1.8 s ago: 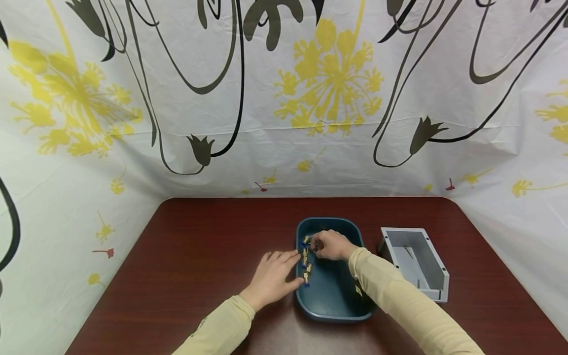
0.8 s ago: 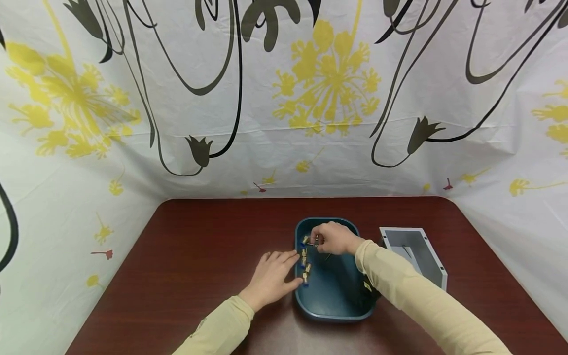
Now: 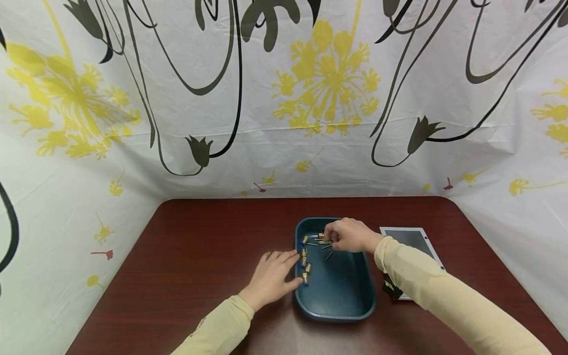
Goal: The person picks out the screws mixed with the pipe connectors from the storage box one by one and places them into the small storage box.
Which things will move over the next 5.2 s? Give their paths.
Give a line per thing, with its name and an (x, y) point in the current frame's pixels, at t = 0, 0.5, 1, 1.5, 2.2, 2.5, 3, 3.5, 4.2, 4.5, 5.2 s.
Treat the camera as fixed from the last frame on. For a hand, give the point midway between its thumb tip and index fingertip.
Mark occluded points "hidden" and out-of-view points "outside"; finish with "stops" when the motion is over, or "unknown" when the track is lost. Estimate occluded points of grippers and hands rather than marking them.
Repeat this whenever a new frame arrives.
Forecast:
thin metal screw: (327, 242) (342, 239) (365, 234) (388, 233) hidden hidden hidden hidden hidden hidden hidden
right hand: (334, 243) (349, 242) (371, 234) (395, 233) (408, 240) (401, 237) (372, 230) (337, 233) (330, 247) (331, 252) (330, 256)

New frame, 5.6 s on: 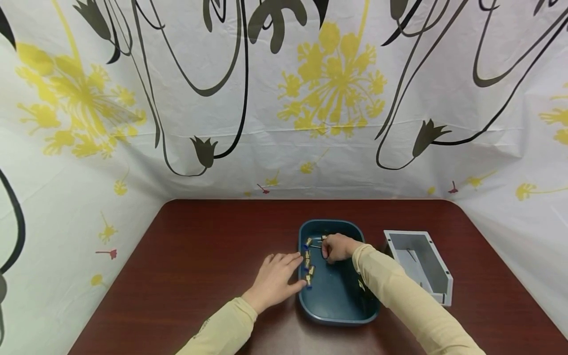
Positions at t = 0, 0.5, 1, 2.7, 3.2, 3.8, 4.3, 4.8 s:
thin metal screw: (329, 259) (327, 253) (326, 243) (386, 236) (403, 238) (407, 241) hidden hidden
right hand: (333, 260) (332, 251) (332, 241) (394, 234) (409, 238) (412, 239) (389, 230) (348, 230)

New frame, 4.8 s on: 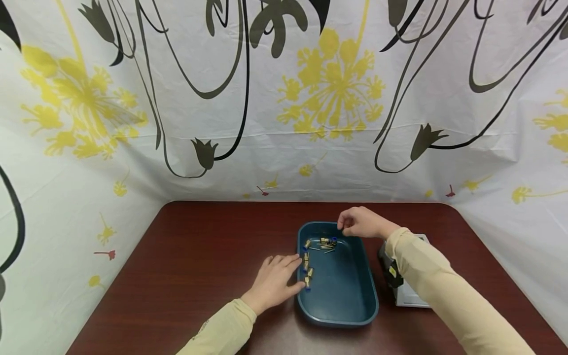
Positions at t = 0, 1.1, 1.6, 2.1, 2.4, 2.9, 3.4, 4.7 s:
thin metal screw: (315, 248) hidden hidden hidden hidden (315, 253) (317, 247) (352, 233)
right hand: (347, 232) (319, 247) (316, 249) (317, 252) (318, 255) (320, 255) (323, 248) (358, 235)

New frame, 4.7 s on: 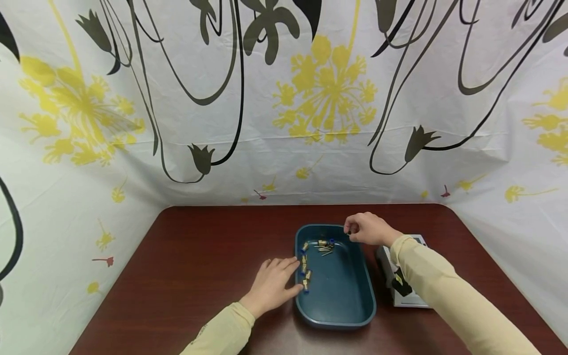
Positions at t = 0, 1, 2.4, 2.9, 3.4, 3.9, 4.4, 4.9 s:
thin metal screw: (348, 235) (386, 232) hidden hidden hidden hidden hidden hidden
right hand: (353, 236) (391, 232) (402, 234) (373, 227) (344, 233) (325, 242) (323, 249) (326, 252)

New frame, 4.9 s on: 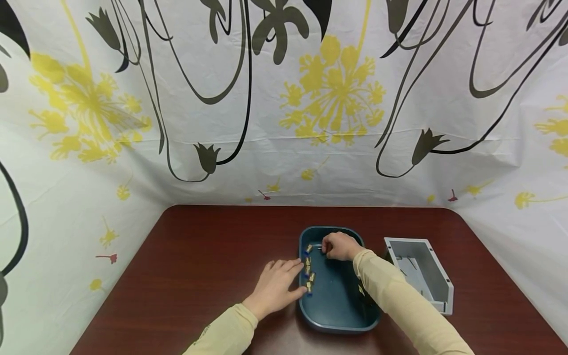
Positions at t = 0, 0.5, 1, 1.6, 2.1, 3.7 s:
thin metal screw: hidden hidden hidden (325, 259) (324, 248) (364, 233)
right hand: (331, 254) (332, 258) (332, 261) (330, 260) (329, 248) (370, 234)

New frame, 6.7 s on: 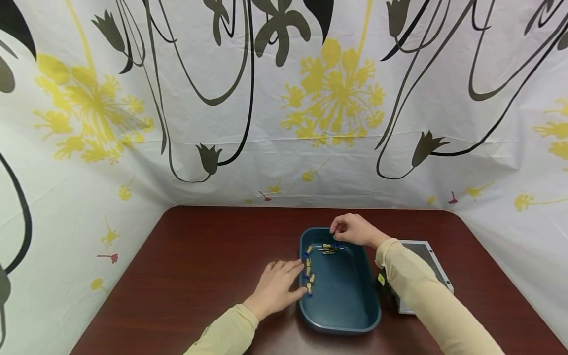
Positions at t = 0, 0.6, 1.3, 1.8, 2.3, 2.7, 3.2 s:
right hand: (339, 236) (329, 245) (329, 251) (329, 256) (328, 260) (328, 262) (329, 257)

